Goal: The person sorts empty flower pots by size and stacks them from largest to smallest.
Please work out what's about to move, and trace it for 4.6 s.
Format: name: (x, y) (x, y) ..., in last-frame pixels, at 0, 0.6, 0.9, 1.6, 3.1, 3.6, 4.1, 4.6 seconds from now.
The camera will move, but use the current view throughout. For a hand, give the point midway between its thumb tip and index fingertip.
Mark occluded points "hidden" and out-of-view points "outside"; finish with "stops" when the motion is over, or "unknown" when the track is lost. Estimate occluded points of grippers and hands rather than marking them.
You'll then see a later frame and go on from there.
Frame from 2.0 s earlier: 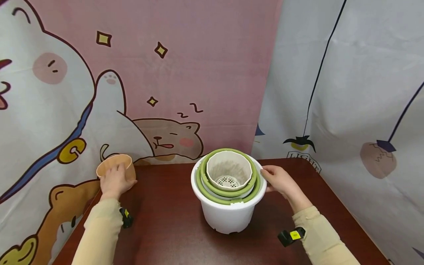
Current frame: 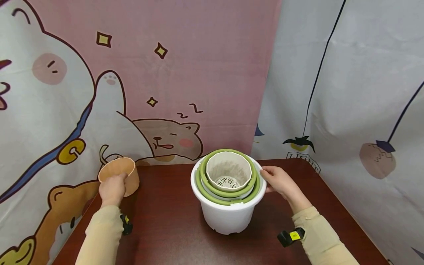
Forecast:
orange plastic flower pot: (119, 177) (125, 179) (131, 177) (140, 173) (167, 155) (173, 146) (180, 138) (191, 133)
left hand: (128, 182) (132, 180) (136, 178) (145, 176) (168, 161) (174, 154) (179, 147) (189, 142)

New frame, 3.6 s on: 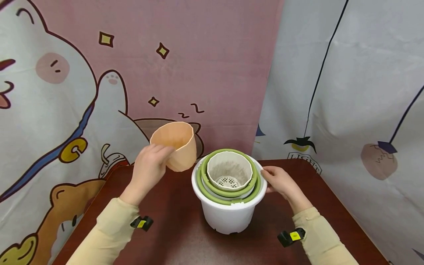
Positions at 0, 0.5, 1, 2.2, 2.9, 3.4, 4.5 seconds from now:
orange plastic flower pot: (174, 146) (181, 138) (192, 132) (223, 142) (230, 154) (231, 158) (232, 165)
left hand: (175, 153) (180, 146) (189, 142) (218, 151) (224, 162) (226, 167) (230, 177)

